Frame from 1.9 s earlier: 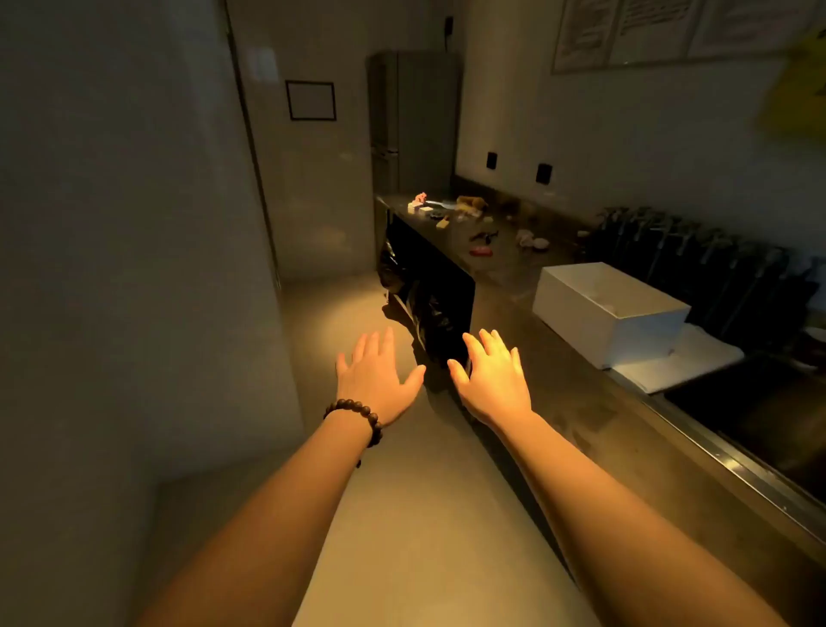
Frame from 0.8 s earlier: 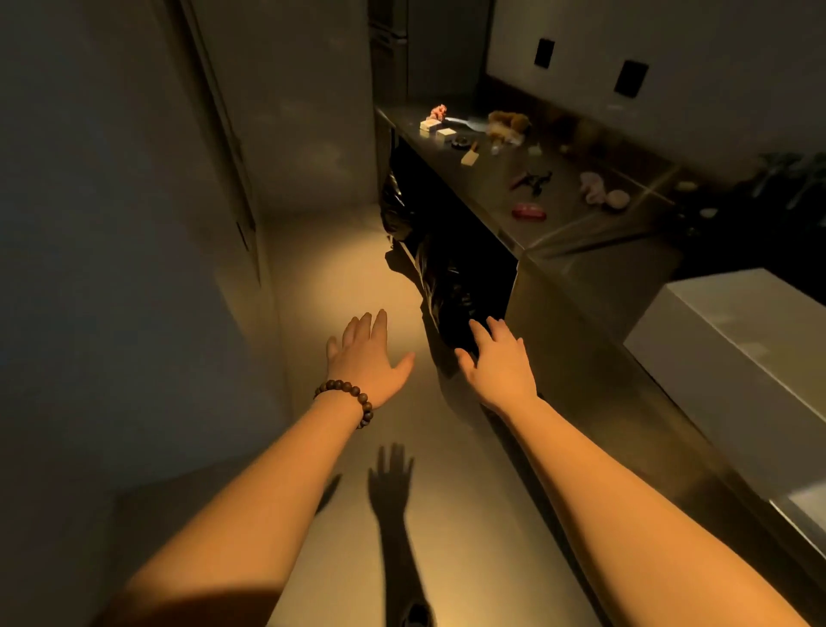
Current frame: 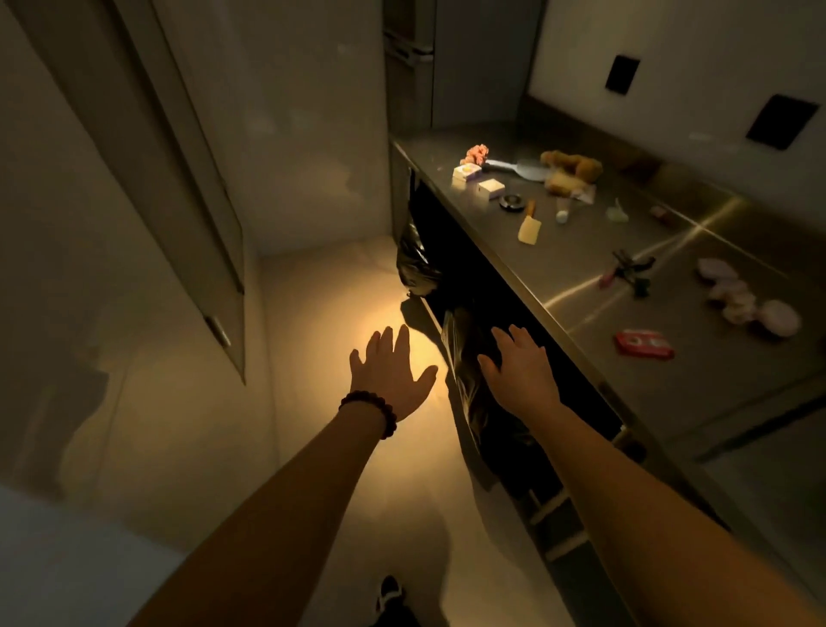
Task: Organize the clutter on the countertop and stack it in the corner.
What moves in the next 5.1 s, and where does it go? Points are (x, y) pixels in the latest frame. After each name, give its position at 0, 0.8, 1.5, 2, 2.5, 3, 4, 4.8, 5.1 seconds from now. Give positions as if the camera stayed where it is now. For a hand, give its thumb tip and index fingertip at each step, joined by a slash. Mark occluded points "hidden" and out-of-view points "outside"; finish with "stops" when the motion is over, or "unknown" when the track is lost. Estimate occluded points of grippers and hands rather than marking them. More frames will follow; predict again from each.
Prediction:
red checked scrunchie: (475, 155) (475, 155) (475, 155) (477, 158) (479, 161) (485, 142) (505, 128) stops
white square charger: (490, 189) (490, 189) (490, 189) (490, 189) (487, 186) (498, 180) (512, 138) stops
left hand: (431, 362)/(401, 324) (475, 190)/(465, 168) (500, 160)/(498, 147) (493, 151)/(501, 136) (477, 165)/(485, 156) (483, 143)/(484, 141) (502, 128)/(512, 124) (516, 162)/(539, 147) (513, 173)/(533, 159)
right hand: (483, 351)/(498, 323) (504, 196)/(515, 187) (518, 169)/(533, 163) (507, 165)/(526, 162) (470, 186)/(498, 176) (485, 180)/(507, 173) (504, 141)/(521, 132) (542, 153)/(569, 147) (554, 164)/(568, 159)

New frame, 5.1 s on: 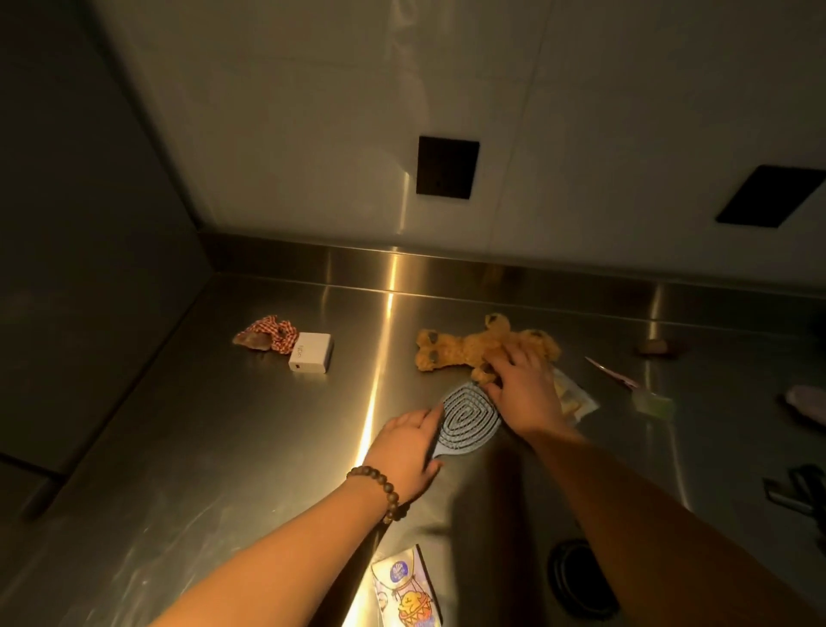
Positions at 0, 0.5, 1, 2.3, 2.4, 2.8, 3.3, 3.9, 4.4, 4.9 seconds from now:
blue hairbrush: (458, 425) (373, 389) (223, 358) (267, 302) (265, 296) (247, 331) stops
brown plush toy: (488, 350) (445, 334) (331, 268) (302, 306) (302, 304) (319, 311) stops
cartoon-printed tissue pack: (405, 590) (405, 590) (405, 590) (405, 590) (405, 590) (405, 590) (405, 590) (370, 599) (287, 443) (275, 369)
wrapped yellow cake: (572, 399) (572, 399) (572, 399) (572, 399) (572, 399) (572, 399) (517, 423) (465, 511) (388, 447) (349, 332)
left hand: (445, 457)/(443, 397) (354, 413)/(349, 370) (215, 384)/(194, 350) (273, 328)/(238, 298) (282, 324)/(251, 294) (420, 435)/(399, 378) (466, 610)/(427, 494) outside/(356, 555) (306, 461)/(256, 415) (315, 392)/(270, 350)
right hand: (483, 379)/(484, 349) (448, 337)/(441, 323) (329, 262)/(325, 254) (281, 308)/(284, 272) (293, 317)/(293, 279) (439, 395)/(446, 350) (469, 490)/(476, 443) (442, 567)/(469, 502) (386, 474)/(396, 426) (349, 357)/(359, 315)

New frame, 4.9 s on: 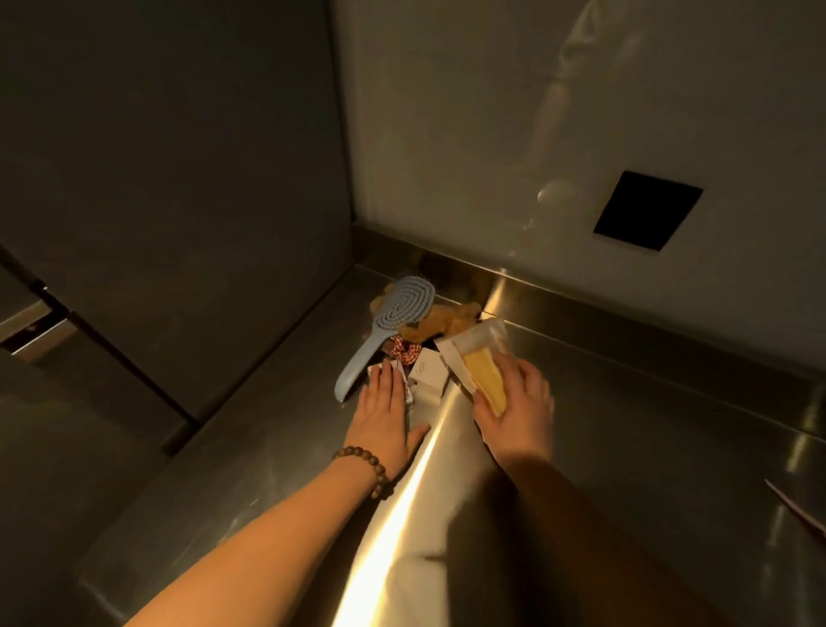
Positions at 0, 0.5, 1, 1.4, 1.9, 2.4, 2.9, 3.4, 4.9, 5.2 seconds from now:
wrapped yellow cake: (480, 366) (421, 291) (431, 297) stops
round black tin: outside outside outside outside outside outside (456, 535) (311, 408) (392, 365) (393, 371)
cream comb with brown handle: outside outside outside outside outside outside (633, 577) (418, 381) (409, 341) (408, 344)
left hand: (429, 417)/(396, 361) (438, 403)/(399, 348) (443, 441)/(414, 382) outside/(604, 581) outside outside (492, 575)/(440, 498) (331, 428)/(292, 375) (406, 381)/(379, 334) (403, 387)/(384, 351)
right hand: (475, 394)/(496, 351) (424, 320)/(428, 280) (498, 389)/(509, 342) outside outside outside (584, 552)/(576, 528) (387, 379)/(378, 362) (432, 379)/(416, 350) (437, 380)/(423, 351)

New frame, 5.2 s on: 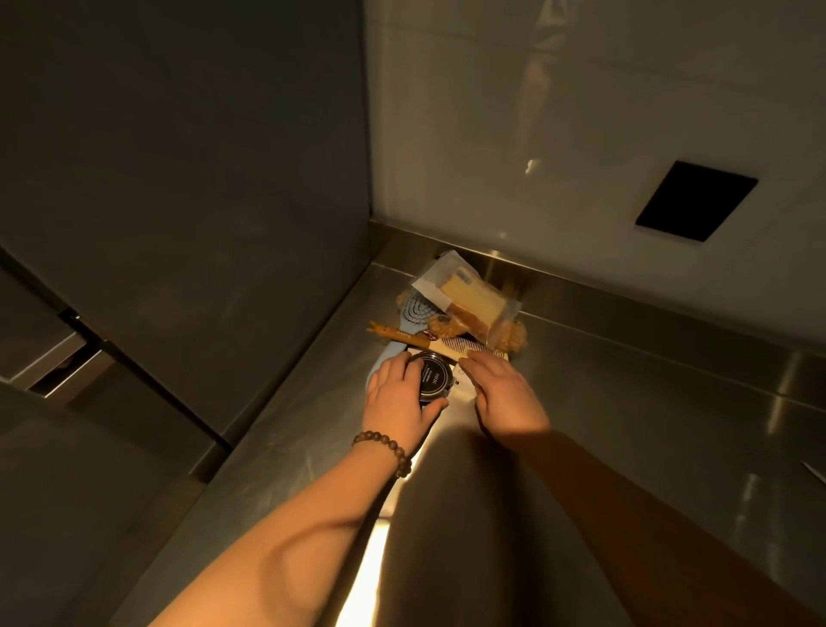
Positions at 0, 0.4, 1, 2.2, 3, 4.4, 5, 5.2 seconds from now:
round black tin: (431, 376) (430, 369) (418, 361) stops
small clear bottle with white cap: outside outside outside outside (460, 418) (390, 370) stops
small clear case with green contents: outside outside outside outside (567, 452) (457, 402) stops
left hand: (447, 393)/(421, 355) (448, 392)/(413, 340) (676, 480)/(649, 408) outside/(813, 534) (477, 436)/(462, 422) (432, 425)/(395, 382) (689, 504)/(658, 451) outside/(795, 494)
right hand: (479, 383)/(461, 353) (473, 387)/(459, 345) (689, 489)/(695, 433) outside (557, 458)/(554, 424) (434, 440)/(450, 391) (698, 515)/(688, 476) outside

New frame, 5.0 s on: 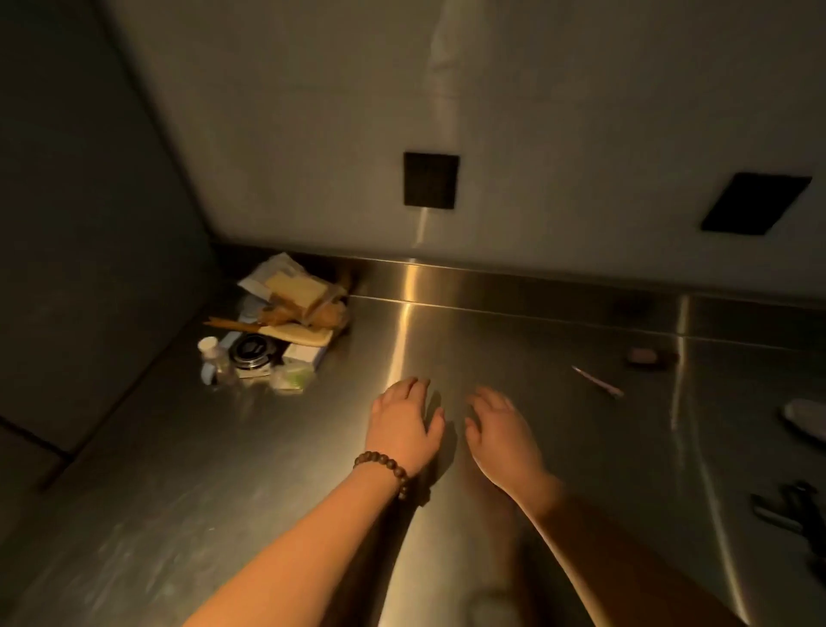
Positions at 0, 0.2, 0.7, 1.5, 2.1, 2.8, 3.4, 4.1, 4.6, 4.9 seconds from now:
thin pink hair clip: (599, 381) (599, 381) (608, 393) (522, 390) (214, 403) (211, 405) (218, 397) (225, 388) stops
small pink lip gloss bottle: (649, 358) (649, 358) (649, 358) (549, 370) (304, 380) (249, 375) stops
left hand: (443, 403)/(428, 372) (556, 420)/(537, 383) (613, 402)/(608, 363) (533, 388)/(529, 383) (222, 405)/(212, 400) (232, 442)/(198, 405) (253, 414)/(228, 375) (280, 432)/(256, 396) (599, 572)/(550, 499) outside/(775, 585)
right hand: (466, 415)/(465, 389) (583, 430)/(575, 407) (658, 377)/(640, 348) (549, 376)/(541, 367) (300, 389)/(294, 377) (246, 383)/(239, 368) (244, 373)/(241, 362) (307, 410)/(318, 372) (624, 565)/(625, 510) outside

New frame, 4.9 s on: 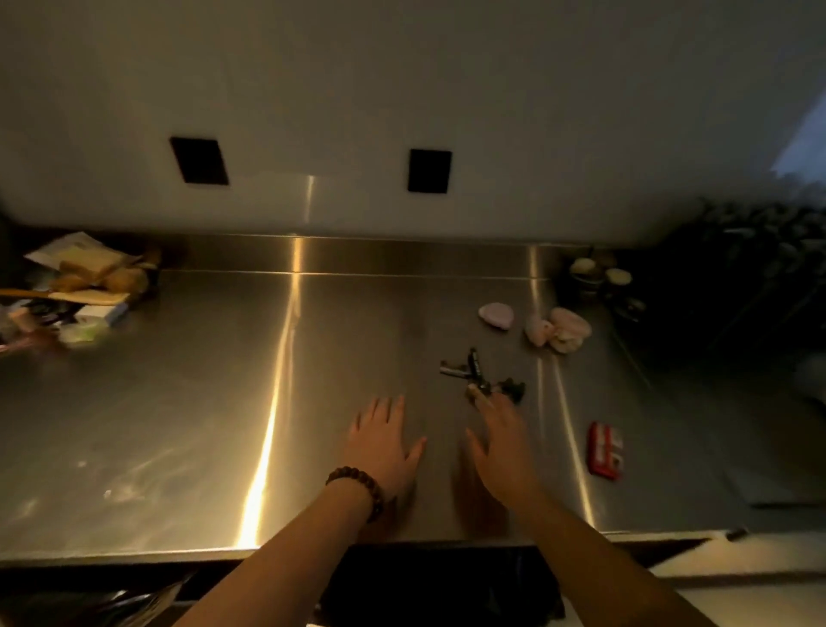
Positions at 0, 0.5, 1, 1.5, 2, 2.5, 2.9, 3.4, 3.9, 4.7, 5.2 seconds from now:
dark green keychain bunch with pink tube: (480, 378) (480, 378) (488, 387) (498, 384) (477, 367) (315, 364) outside outside outside outside outside
flat red packet: (605, 450) (605, 450) (544, 415) (540, 409) (528, 392) (382, 369) (139, 429) outside (32, 378) (26, 359) (34, 346)
left hand: (424, 430)/(400, 387) (484, 406)/(455, 363) (493, 420)/(485, 361) (502, 389)/(499, 375) (477, 371)/(473, 362) (316, 373)/(309, 364) outside outside outside outside outside
right hand: (466, 429)/(474, 391) (568, 435)/(596, 409) (543, 415)/(537, 392) (538, 406)/(532, 389) (529, 383)/(522, 362) (379, 371)/(368, 355) (129, 437)/(106, 412) outside (2, 382)/outside outside (8, 367)/(14, 341)

